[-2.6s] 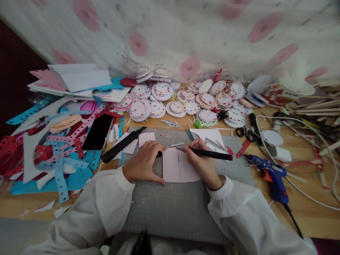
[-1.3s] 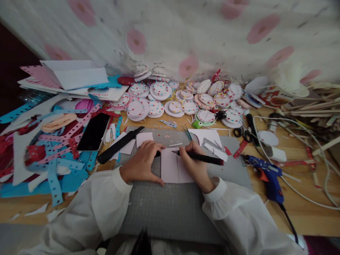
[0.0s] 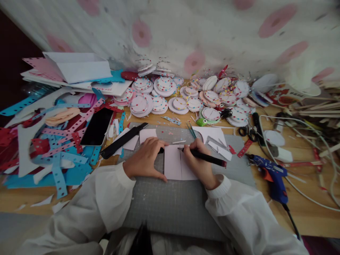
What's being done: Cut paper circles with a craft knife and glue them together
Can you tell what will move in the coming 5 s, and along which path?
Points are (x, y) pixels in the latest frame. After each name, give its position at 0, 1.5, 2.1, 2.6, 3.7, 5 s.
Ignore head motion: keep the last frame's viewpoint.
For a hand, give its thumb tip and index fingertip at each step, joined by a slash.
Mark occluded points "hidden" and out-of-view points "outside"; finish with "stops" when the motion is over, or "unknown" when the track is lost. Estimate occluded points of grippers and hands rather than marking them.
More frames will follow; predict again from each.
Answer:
black marker pen: (204, 157) (198, 159) (196, 160) (196, 161) (196, 161) (200, 160)
right hand: (186, 146)/(193, 153) (178, 149)/(185, 154) (175, 151)/(183, 156) (175, 153)/(182, 158) (175, 159)/(185, 162) (182, 165)/(190, 167)

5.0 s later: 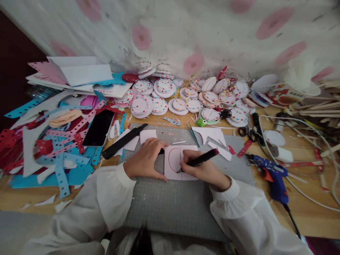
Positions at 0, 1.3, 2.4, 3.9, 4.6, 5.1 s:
black marker pen: (200, 160) (204, 156) (210, 152) (206, 153) (205, 153) (208, 153)
right hand: (182, 165)/(190, 167) (189, 165)/(195, 165) (196, 162)/(201, 161) (185, 145)/(192, 152) (186, 146)/(193, 152) (189, 145)/(197, 152)

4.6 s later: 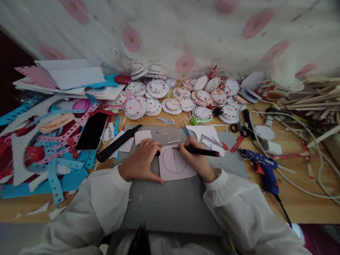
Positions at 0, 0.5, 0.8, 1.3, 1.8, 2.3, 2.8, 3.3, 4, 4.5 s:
black marker pen: (198, 151) (201, 150) (202, 151) (203, 150) (203, 151) (205, 151) (204, 150) (206, 150) (209, 150) (209, 149)
right hand: (180, 145)/(187, 150) (183, 144)/(190, 150) (185, 145)/(192, 150) (185, 145)/(192, 150) (186, 145)/(193, 150) (187, 146)/(193, 151) (186, 144)/(193, 150) (188, 146)/(195, 151) (191, 149)/(198, 153) (191, 151)/(198, 153)

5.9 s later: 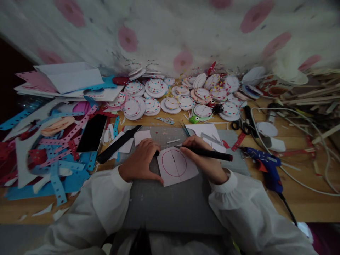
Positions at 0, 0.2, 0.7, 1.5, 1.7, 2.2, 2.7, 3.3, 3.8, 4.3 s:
black marker pen: (205, 152) (202, 155) (191, 171) (188, 173) (187, 170) (200, 158) (206, 149) (202, 152) (208, 149) (191, 156)
left hand: (164, 182)/(161, 155) (165, 182)/(161, 155) (165, 181)/(160, 156) (165, 181)/(160, 157) (166, 182)/(160, 156) (164, 176)/(160, 153) (163, 183)/(162, 156) (164, 181)/(162, 155) (164, 180)/(161, 155) (162, 162)/(161, 155)
right hand: (181, 147)/(185, 147) (177, 149)/(182, 152) (178, 163)/(178, 162) (175, 164)/(173, 164) (175, 164)/(174, 164) (186, 149)/(186, 148) (193, 142)/(188, 138) (181, 144)/(189, 151) (187, 140)/(192, 147) (186, 151)/(176, 152)

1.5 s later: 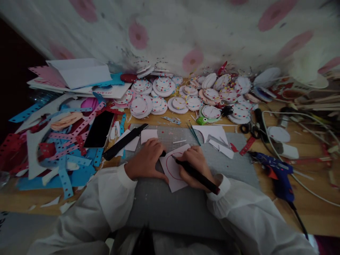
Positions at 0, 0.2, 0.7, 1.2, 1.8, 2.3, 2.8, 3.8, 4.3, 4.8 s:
black marker pen: (195, 174) (194, 172) (208, 160) (214, 152) (210, 154) (216, 152) (199, 157) (179, 170) (169, 200) (167, 206)
pale pink paper card: (179, 168) (179, 168) (183, 165) (180, 162) stops
black marker cap: (163, 153) (163, 152) (161, 151) (163, 153) (163, 152) (163, 152) (161, 156) (156, 171) (149, 210) (148, 216)
left hand: (171, 181)/(166, 156) (171, 182)/(166, 156) (170, 176)/(166, 153) (168, 183)/(168, 156) (169, 181)/(168, 154) (169, 180)/(167, 154) (169, 161)/(167, 155) (165, 177)/(153, 171) (162, 181)/(179, 186) (162, 190)/(175, 195)
right hand: (182, 165)/(180, 165) (182, 164)/(181, 165) (194, 150)/(193, 149) (201, 143)/(196, 139) (189, 144)/(197, 152) (195, 141)/(200, 148) (194, 152)/(184, 152) (180, 179)/(175, 169) (172, 216)/(162, 210) (172, 220)/(165, 217)

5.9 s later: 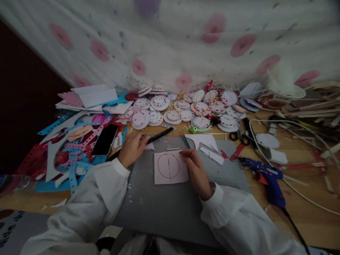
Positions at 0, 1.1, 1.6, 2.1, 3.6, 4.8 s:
pale pink paper card: (171, 167) (170, 168) (162, 162) (161, 154) stops
black craft knife: (120, 151) (189, 144) (204, 144) (210, 153) (193, 184) (194, 182)
left hand: (148, 139)/(146, 137) (173, 159)/(168, 146) (159, 157)/(155, 154) (161, 154)/(159, 154) stops
right hand: (183, 157)/(182, 154) (189, 150)/(190, 145) (228, 146)/(199, 131) (204, 151)/(201, 138) (179, 169)/(172, 155) (181, 171)/(175, 158)

